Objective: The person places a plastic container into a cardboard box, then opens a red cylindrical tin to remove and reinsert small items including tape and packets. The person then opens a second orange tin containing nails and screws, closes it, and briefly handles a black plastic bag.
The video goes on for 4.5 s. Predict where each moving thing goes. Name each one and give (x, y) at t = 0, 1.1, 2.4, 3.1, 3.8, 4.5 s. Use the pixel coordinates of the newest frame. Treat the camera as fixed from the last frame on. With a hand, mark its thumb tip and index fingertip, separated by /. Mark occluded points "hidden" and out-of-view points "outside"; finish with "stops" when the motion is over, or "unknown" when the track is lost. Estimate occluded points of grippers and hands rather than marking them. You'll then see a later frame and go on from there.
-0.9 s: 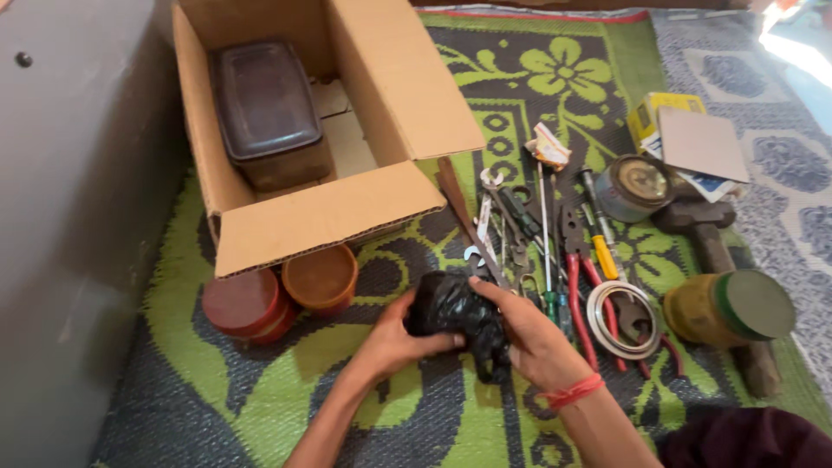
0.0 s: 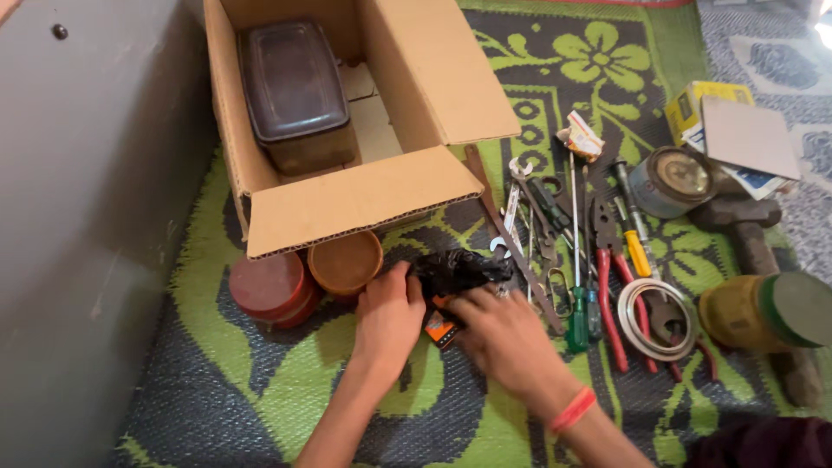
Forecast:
black plastic bag: (455, 273) (462, 259) (459, 258) (450, 258) (437, 255) (437, 255)
small orange carton: (441, 328) (445, 314) (460, 309) (460, 318) (468, 283) (478, 316)
left hand: (416, 280)/(407, 267) (423, 283)/(417, 276) (441, 276)/(427, 237) (432, 296)/(439, 257) (491, 312)/(454, 237) (467, 336)/(477, 272)
right hand: (455, 334)/(453, 309) (443, 330)/(460, 293) (456, 323)/(487, 303) (457, 327)/(457, 297) (482, 294)/(483, 271) (496, 319)/(486, 309)

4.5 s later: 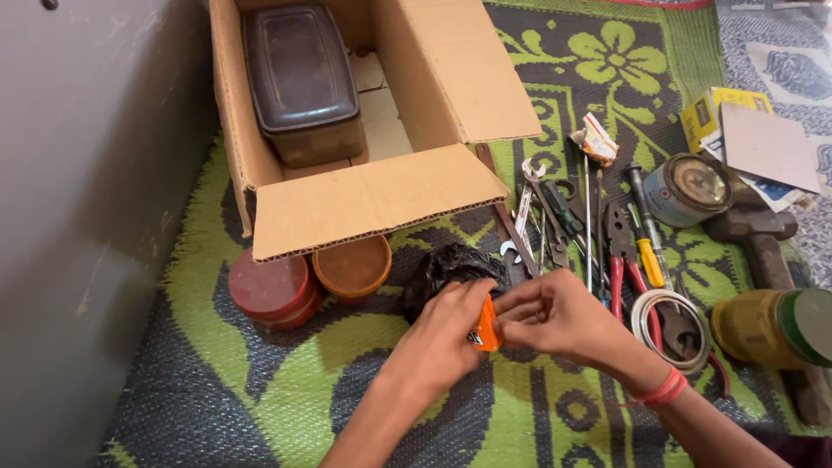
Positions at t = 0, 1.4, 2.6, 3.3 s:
small orange carton: (485, 325) (468, 320) (502, 293) (483, 289)
left hand: (472, 345)/(486, 280) (456, 336)/(471, 274) (478, 326)/(483, 265) (476, 324)/(475, 253)
right hand: (504, 330)/(493, 318) (487, 324)/(477, 321) (526, 301)/(511, 272) (507, 297)/(500, 261)

